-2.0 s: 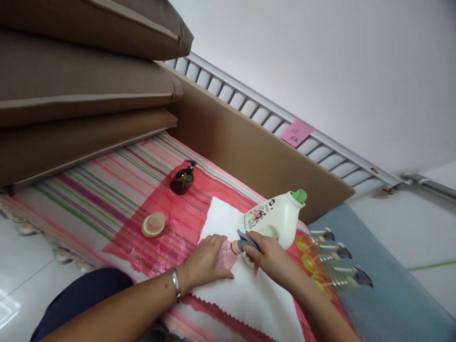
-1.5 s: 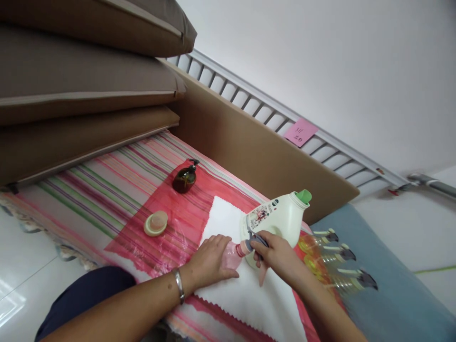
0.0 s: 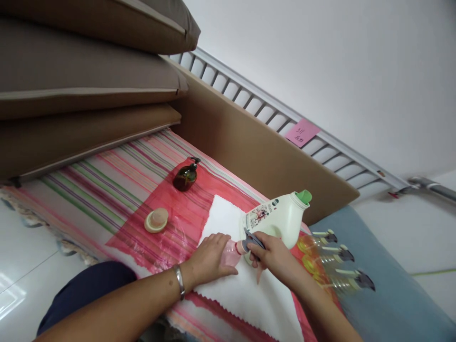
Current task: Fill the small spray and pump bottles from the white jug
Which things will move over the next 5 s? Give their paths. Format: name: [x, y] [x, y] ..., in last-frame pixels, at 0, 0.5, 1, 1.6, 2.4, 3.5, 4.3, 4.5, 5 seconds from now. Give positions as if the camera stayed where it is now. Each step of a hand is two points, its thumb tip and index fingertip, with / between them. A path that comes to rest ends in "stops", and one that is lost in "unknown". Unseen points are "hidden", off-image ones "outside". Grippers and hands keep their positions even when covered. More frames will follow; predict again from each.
pink translucent spray bottle: [230, 255] [230, 253] [231, 252] [231, 252] [227, 255] [221, 263] stops
left hand: [237, 276]/[234, 241] [238, 275]/[234, 240] [239, 272]/[234, 243] [248, 259]/[242, 240] [246, 254]/[243, 248] [248, 260]/[247, 246] [246, 267]/[245, 241] [244, 261]/[246, 249] [246, 261]/[244, 248]
right hand: [249, 244]/[252, 250] [248, 243]/[250, 249] [249, 244]/[245, 246] [245, 242]/[249, 248] [252, 247]/[250, 237] [248, 246]/[242, 234] stops

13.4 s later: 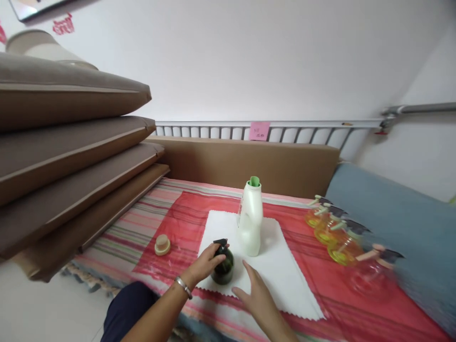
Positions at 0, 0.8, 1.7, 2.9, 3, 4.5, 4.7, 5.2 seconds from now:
white jug with green spout: [250, 219] [250, 219] [250, 219] [250, 219] [250, 219] [253, 227] [272, 249] [289, 293]
left hand: [225, 257]/[228, 243] [228, 251]/[230, 244] [226, 252]/[225, 235] [231, 253]/[231, 239] [231, 242]/[229, 233] [225, 265]/[222, 247] stops
right hand: [236, 285]/[239, 259] [218, 274]/[226, 244] [217, 275]/[226, 245] unknown

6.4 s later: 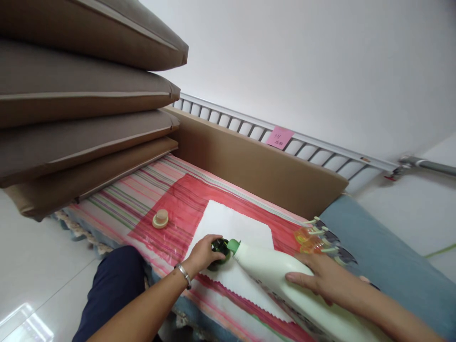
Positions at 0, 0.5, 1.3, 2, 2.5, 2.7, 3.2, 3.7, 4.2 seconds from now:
white jug with green spout: [299, 290] [303, 288] [303, 284] [304, 283] stops
right hand: [287, 273]/[292, 278] [285, 269]/[292, 274] [284, 265]/[290, 268] [284, 263]/[291, 266] [283, 263]/[290, 266] [283, 263]/[290, 266] [281, 262]/[291, 265] stops

